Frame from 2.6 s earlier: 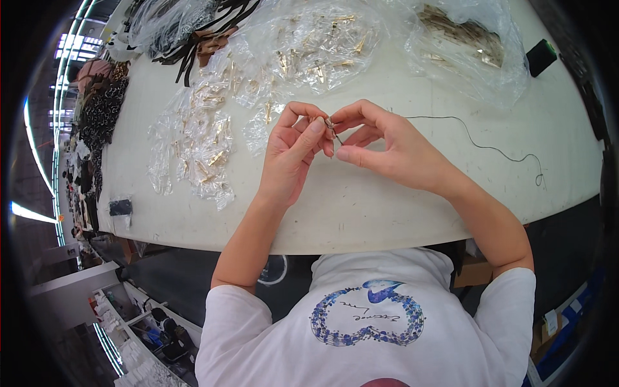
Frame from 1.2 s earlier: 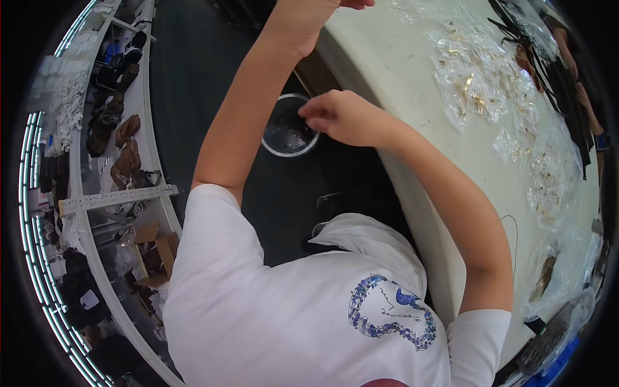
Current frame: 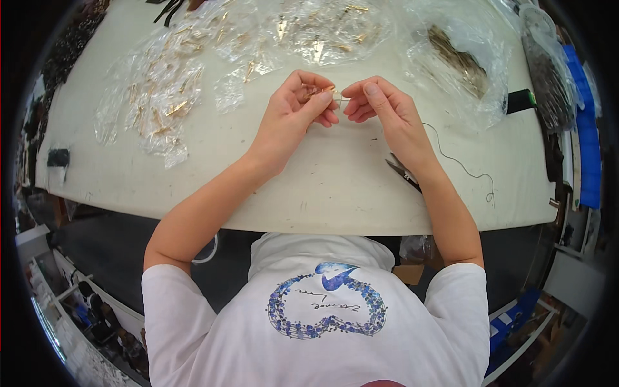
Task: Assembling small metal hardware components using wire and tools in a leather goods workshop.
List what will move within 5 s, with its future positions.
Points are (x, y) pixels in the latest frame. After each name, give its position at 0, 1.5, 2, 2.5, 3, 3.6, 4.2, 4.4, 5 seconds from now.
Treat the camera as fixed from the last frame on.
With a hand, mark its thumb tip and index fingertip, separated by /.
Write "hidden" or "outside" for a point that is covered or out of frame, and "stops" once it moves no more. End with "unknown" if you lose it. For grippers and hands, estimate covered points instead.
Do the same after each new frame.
gold metal clip: (330, 91) (339, 105) (329, 153) (334, 145) stops
translucent triangular piece: (339, 100) (358, 100) (343, 146) (348, 154) stops
black thread with needle: (445, 156) (445, 156) (435, 128) (434, 129) (435, 147) (441, 150) (436, 149) stops
left hand: (330, 94)/(331, 88) (329, 116)/(341, 88) (322, 143)/(327, 141) (313, 109)/(319, 104) (326, 99)/(339, 105) (334, 125)/(338, 128) (331, 116)/(332, 118) (327, 110)/(330, 102) (327, 118)/(335, 107)
right hand: (365, 89)/(349, 97) (365, 111)/(355, 100) (360, 144)/(357, 139) (355, 111)/(360, 109) (337, 136)/(345, 136) (362, 110)/(360, 100) (365, 107)/(371, 105) (352, 117)/(359, 116) (352, 114)/(342, 117)

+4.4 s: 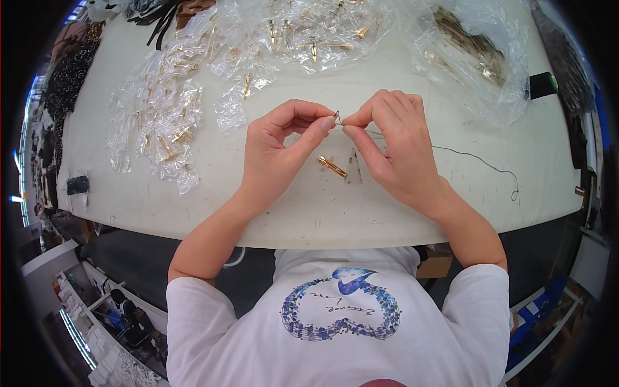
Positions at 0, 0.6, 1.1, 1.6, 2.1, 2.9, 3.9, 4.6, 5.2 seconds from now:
black thread with needle: (450, 150) (451, 150) (452, 152) (449, 152) (445, 150) (444, 148) (442, 149) (441, 163) (445, 169)
left hand: (327, 124)/(330, 115) (329, 132)/(335, 121) (340, 152)/(341, 150) (335, 148)/(340, 151) (333, 134)/(339, 129) (326, 132)/(327, 129) (330, 139)/(331, 132) (332, 133)/(334, 132) (329, 132)/(333, 128)
right hand: (355, 129)/(362, 128) (355, 127)/(345, 130) (357, 142)/(345, 130) (353, 147)/(350, 141) (352, 137)/(350, 127) (355, 134)/(354, 131) (356, 136)/(361, 136) (364, 131)/(365, 126) (354, 133)/(354, 124)

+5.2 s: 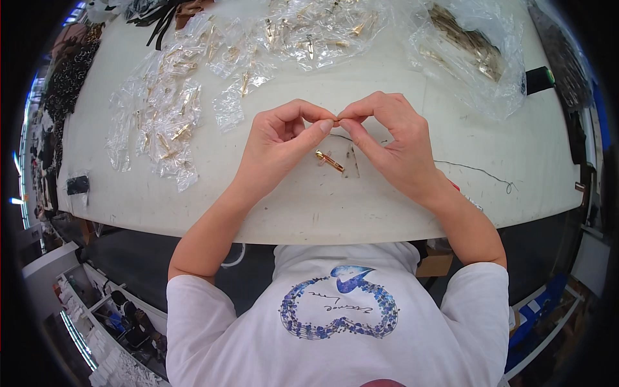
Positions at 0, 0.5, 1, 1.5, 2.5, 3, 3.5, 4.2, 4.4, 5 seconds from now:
gold metal clip: (330, 162) (330, 162) (330, 162) (330, 162) (330, 162) (330, 162) (330, 155) (331, 128) (338, 131) (316, 81)
black thread with needle: (441, 162) (438, 164) (433, 160) (434, 164) (367, 82) (459, 123) (510, 198) (487, 149) (484, 147) (482, 150)
left hand: (326, 127)/(330, 123) (334, 135)/(341, 132) (334, 141)/(336, 143) (290, 96)/(298, 98) (116, 133)/(121, 120) (261, 112)/(266, 113) (321, 160)/(324, 154) (347, 134)/(337, 121) (350, 138)/(340, 122) (300, 91)/(307, 87)
right hand: (350, 127)/(350, 118) (353, 130)/(353, 128) (347, 138)/(348, 136) (328, 145)/(314, 147) (569, 141)/(562, 129) unknown

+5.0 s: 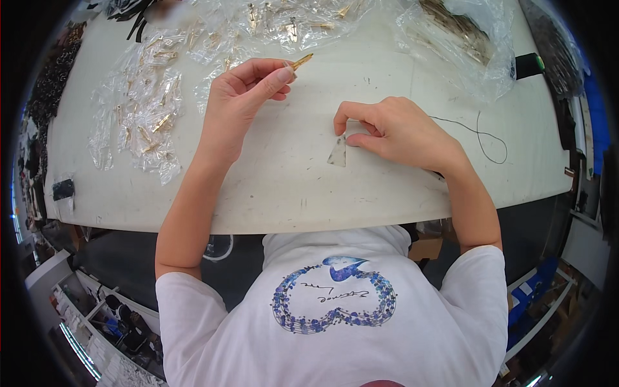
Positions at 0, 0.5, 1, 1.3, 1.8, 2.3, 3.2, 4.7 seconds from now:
gold metal clip: (301, 62) (335, 119) (334, 97) (330, 95) (330, 91) (334, 94) (331, 95) (314, 86)
translucent triangular piece: (339, 153) (345, 111) (336, 87) (349, 80) (337, 82) (338, 84) (336, 86) (322, 74)
black thread with needle: (474, 131) (494, 135) (485, 129) (486, 129) (483, 127) (482, 128) (481, 129) (474, 123)
left hand: (285, 73)/(291, 69) (315, 118)/(320, 109) (318, 104)/(324, 100) (315, 103)/(320, 96) (319, 99)/(322, 93) (323, 102)/(320, 92) (322, 103)/(317, 93) (295, 93)/(301, 92)
right hand: (358, 143)/(354, 134) (370, 116)/(375, 113) (351, 83)/(350, 85) (366, 71)/(363, 77) (354, 81)/(348, 87) (353, 85)/(347, 87) (351, 88)/(347, 92) (354, 93)/(340, 80)

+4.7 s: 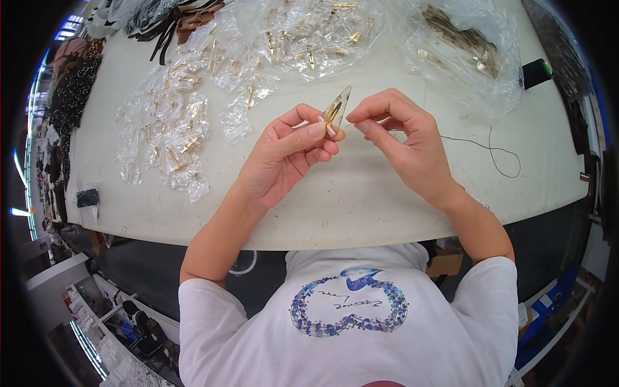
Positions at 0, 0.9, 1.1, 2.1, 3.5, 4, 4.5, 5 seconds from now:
gold metal clip: (333, 115) (339, 118) (338, 118) (340, 121) (339, 124) (340, 123) (321, 144) (296, 152)
translucent triangular piece: (339, 104) (345, 108) (345, 108) (346, 110) (345, 113) (346, 112) (315, 123) (291, 135)
left hand: (315, 122)/(321, 120) (320, 125)/(327, 122) (319, 125)/(326, 122) (323, 127)/(326, 128) (325, 131)/(323, 130) (326, 130)/(324, 131) (307, 145)/(312, 136) (292, 158)/(303, 144)
right hand: (370, 121)/(356, 109) (362, 131)/(353, 122) (363, 133)/(352, 124) unknown

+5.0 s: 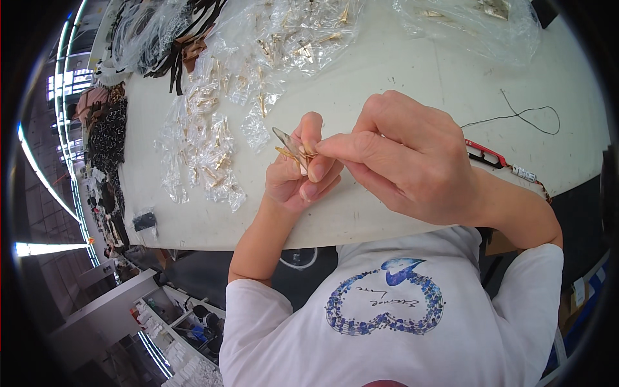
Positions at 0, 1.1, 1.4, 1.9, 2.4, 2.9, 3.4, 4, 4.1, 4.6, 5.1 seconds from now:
gold metal clip: (295, 158) (311, 150) (323, 142) (336, 121) (339, 118) (340, 118) (354, 124) (351, 129) (355, 129) (347, 118) (339, 106)
translucent triangular piece: (286, 142) (299, 131) (324, 117) (341, 108) (341, 102) (343, 103) (357, 116) hidden hidden hidden (347, 95)
black thread with needle: (508, 116) (507, 117) (498, 118) (487, 124) (486, 124) (488, 124) (485, 125) (481, 129) (479, 126) (476, 127) (396, 116)
left hand: (290, 165)/(303, 147) (300, 155)/(310, 139) (313, 142)/(316, 133) (323, 132)/(322, 126) (324, 129)/(323, 123) (327, 131)/(328, 126) (340, 136)/(336, 130) (352, 135)/(349, 131) (353, 130)/(351, 127) (358, 132)/(355, 128) (328, 115)/(328, 112)
right hand: (357, 152)/(332, 148) (363, 143)/(342, 137) (366, 138)/(352, 136) (368, 125)/(350, 119) (368, 121)/(351, 116) (366, 123)/(350, 117) (366, 124)/(350, 113) (363, 133)/(356, 125) (367, 127)/(358, 122) (363, 137)/(357, 138) (409, 56)/(399, 47)

